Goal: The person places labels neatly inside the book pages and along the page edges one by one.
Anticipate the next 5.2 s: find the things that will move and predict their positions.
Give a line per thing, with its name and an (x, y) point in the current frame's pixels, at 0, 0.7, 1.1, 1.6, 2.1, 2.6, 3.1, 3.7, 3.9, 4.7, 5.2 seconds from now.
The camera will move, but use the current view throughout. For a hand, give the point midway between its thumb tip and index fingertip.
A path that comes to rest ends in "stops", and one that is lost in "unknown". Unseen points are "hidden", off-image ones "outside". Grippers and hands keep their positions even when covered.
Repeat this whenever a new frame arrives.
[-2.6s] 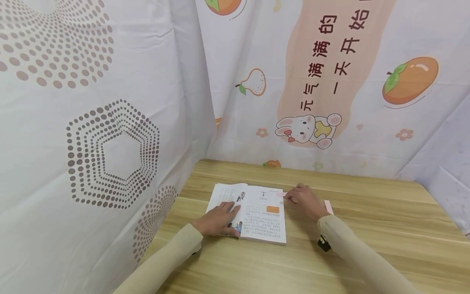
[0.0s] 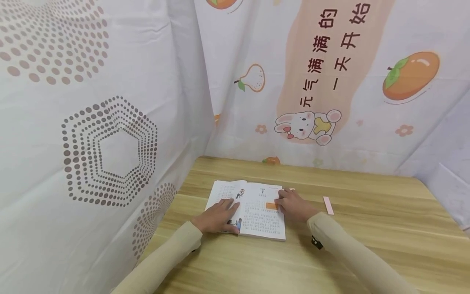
right hand: (277, 207) (286, 208) (295, 208) (307, 209) (320, 211) (331, 215) (335, 220) (333, 218) stops

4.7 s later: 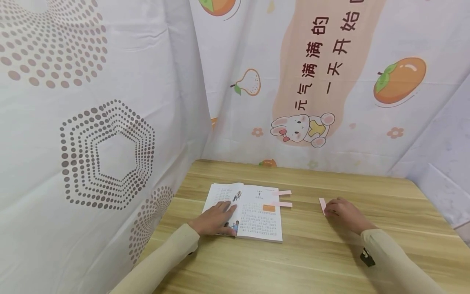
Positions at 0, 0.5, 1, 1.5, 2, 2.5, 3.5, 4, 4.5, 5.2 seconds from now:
right hand: (326, 216) (326, 216) (323, 212) (321, 206) (322, 206) (326, 207) (322, 204) (323, 202) stops

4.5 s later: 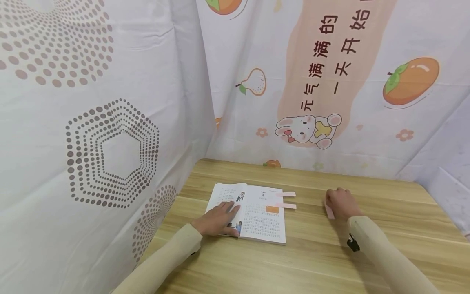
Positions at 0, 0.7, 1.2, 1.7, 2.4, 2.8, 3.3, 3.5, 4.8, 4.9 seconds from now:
pink sticky label: hidden (327, 207) (326, 207) (322, 206) (318, 204) (314, 204) (308, 205) (306, 205) (284, 212) (282, 214)
right hand: (328, 202) (326, 201) (325, 202) (321, 206) (312, 206) (309, 205) (303, 206) (301, 205) (287, 214) (285, 216)

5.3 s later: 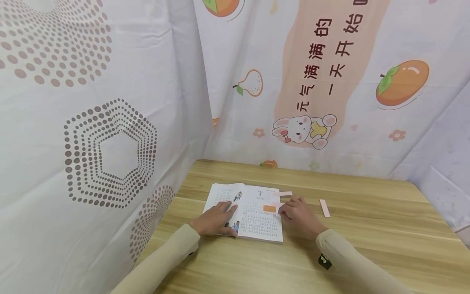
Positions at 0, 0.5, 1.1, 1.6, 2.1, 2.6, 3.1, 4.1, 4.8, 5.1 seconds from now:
right hand: (280, 217) (277, 221) (276, 224) (276, 226) (276, 228) (275, 229) (274, 227) (304, 214) (325, 213) (325, 215)

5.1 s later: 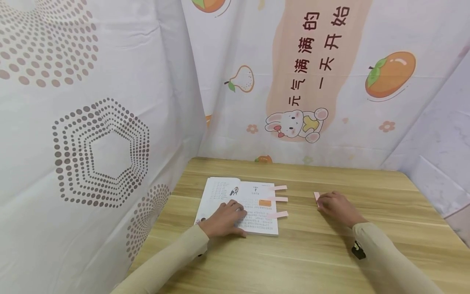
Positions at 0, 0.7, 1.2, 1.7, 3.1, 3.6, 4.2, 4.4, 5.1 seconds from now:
pink sticky label: (280, 199) (279, 200) (252, 186) (218, 169) hidden (202, 186) stops
pink sticky label: (279, 215) (278, 213) (267, 177) (226, 159) (197, 200) stops
left hand: (245, 228) (243, 225) (239, 217) (235, 223) (239, 229) (241, 214) (237, 213) (237, 211) (234, 216)

